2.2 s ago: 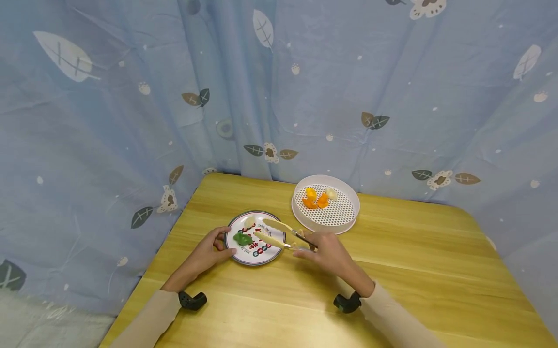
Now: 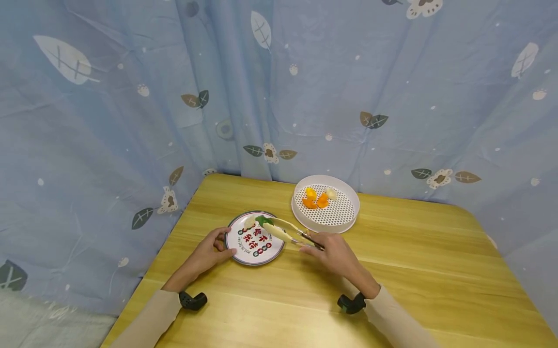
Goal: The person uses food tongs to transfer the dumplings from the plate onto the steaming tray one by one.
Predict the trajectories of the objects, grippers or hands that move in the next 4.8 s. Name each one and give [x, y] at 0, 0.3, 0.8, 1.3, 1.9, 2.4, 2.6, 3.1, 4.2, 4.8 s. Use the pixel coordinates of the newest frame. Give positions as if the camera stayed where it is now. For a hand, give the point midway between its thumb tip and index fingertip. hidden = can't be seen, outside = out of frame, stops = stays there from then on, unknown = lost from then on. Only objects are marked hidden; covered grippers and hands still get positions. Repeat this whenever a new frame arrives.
cream-tipped food tongs: [292, 235] [305, 230] [330, 222] [337, 221] [341, 219] [341, 218] [338, 215] [314, 222] [285, 237] [278, 235]
green dumpling: [263, 221] [275, 213] [301, 204] [312, 206] [316, 207] [319, 210] stops
right hand: [302, 248] [312, 244] [336, 232] [346, 228] [347, 231] [347, 225] [341, 221] [317, 229] [285, 242] [278, 238]

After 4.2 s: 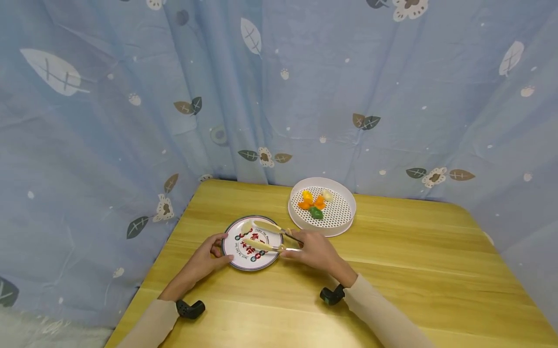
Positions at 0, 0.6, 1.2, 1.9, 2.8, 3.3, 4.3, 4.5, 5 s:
cream-tipped food tongs: [281, 241] [274, 239] [270, 240] [275, 238] [320, 220] [345, 214] stops
white dumpling: [246, 226] [246, 226] [249, 228] [253, 227] [299, 207] [327, 200] [326, 207] stops
right hand: [282, 245] [275, 241] [274, 244] [279, 241] [326, 228] [349, 221] [348, 226] stops

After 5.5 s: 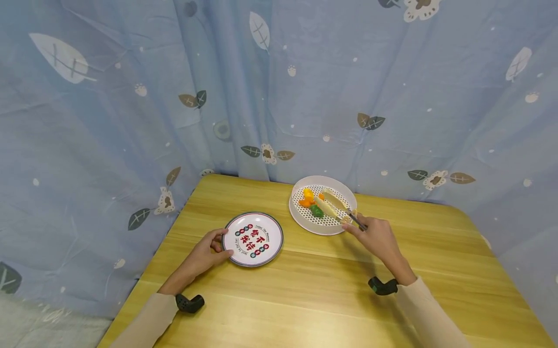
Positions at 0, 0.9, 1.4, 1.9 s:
cream-tipped food tongs: [343, 215] [310, 242] [299, 252] [297, 255]
right hand: [346, 221] [314, 251] [303, 257] [302, 259]

